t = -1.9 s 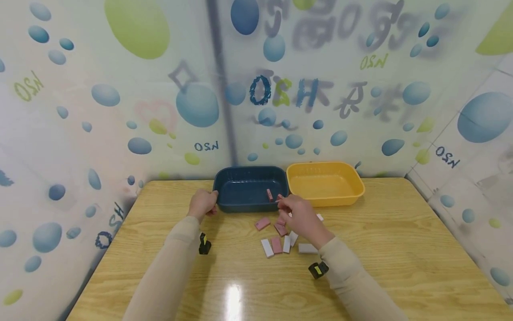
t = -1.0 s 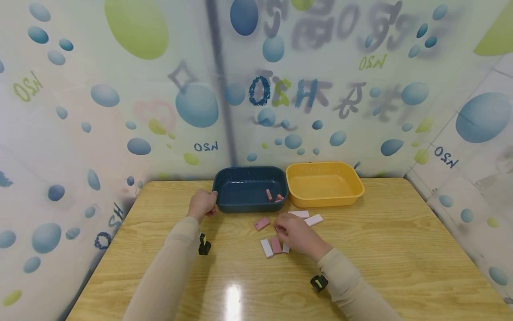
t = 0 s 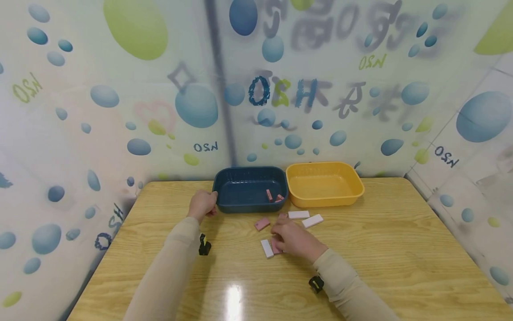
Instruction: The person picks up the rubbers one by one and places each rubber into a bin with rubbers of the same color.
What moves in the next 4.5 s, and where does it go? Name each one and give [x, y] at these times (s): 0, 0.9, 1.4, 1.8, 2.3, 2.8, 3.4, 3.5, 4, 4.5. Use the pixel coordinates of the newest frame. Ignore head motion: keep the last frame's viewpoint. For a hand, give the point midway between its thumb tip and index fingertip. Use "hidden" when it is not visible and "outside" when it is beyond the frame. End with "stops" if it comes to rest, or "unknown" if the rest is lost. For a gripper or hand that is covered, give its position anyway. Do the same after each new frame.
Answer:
pink eraser: [275, 246] [275, 247] [275, 247] [275, 248] [277, 248] [278, 243] [276, 222] [275, 218] [273, 204] [271, 201]
right hand: [270, 240] [272, 244] [272, 242] [273, 243] [273, 244] [270, 242] [272, 219] [272, 215] [270, 202] [269, 197]

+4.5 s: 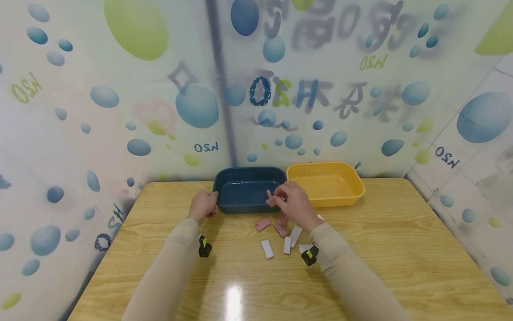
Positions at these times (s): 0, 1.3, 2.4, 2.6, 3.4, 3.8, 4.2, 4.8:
right hand: [270, 198] [267, 197] [280, 210] [281, 214] [277, 222] stops

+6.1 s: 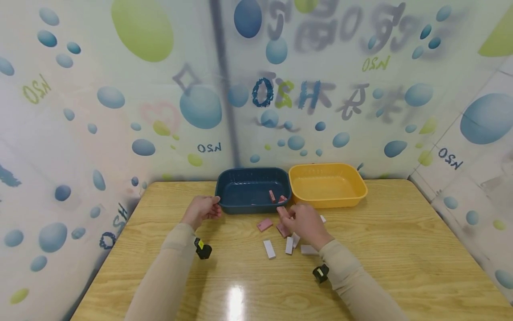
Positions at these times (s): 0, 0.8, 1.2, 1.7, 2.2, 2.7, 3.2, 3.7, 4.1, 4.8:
pink eraser: [283, 212] [283, 206] [283, 201] [284, 197] [284, 196] [283, 195] stops
right hand: [281, 219] [281, 212] [282, 207] [282, 203] [282, 201] [280, 199] [279, 197] [279, 193] [279, 197] [283, 213]

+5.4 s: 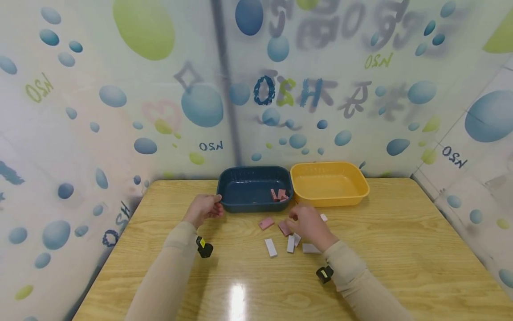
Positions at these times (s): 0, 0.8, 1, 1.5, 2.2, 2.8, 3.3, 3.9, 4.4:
pink eraser: [285, 228] [284, 228] [283, 228] [283, 228] [284, 227] [284, 226] [283, 223] [282, 216] [280, 211]

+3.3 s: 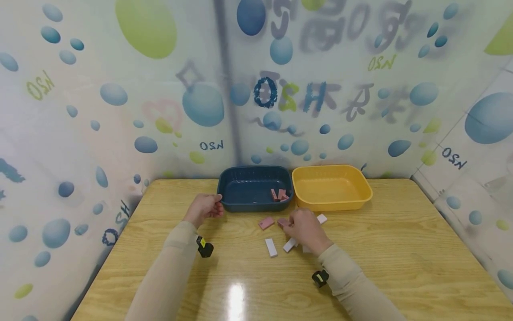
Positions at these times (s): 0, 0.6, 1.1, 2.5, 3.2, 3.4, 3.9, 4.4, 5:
pink eraser: [284, 223] [283, 216] [281, 211] [278, 199] stops
right hand: [287, 230] [283, 222] [282, 216] [278, 204] [276, 202] [274, 206] [268, 212] [265, 218] [266, 222]

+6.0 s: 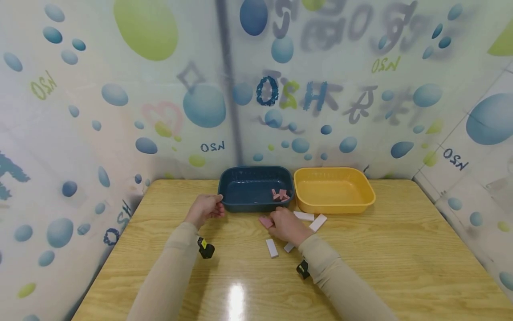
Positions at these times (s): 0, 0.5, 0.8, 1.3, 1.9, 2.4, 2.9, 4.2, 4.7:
pink eraser: [266, 222] [267, 222] [269, 220] [265, 215] [263, 207] [266, 203] [268, 200] [270, 198] [262, 197]
right hand: [267, 228] [268, 228] [269, 227] [267, 220] [265, 212] [267, 208] [269, 205] [268, 200] [271, 200]

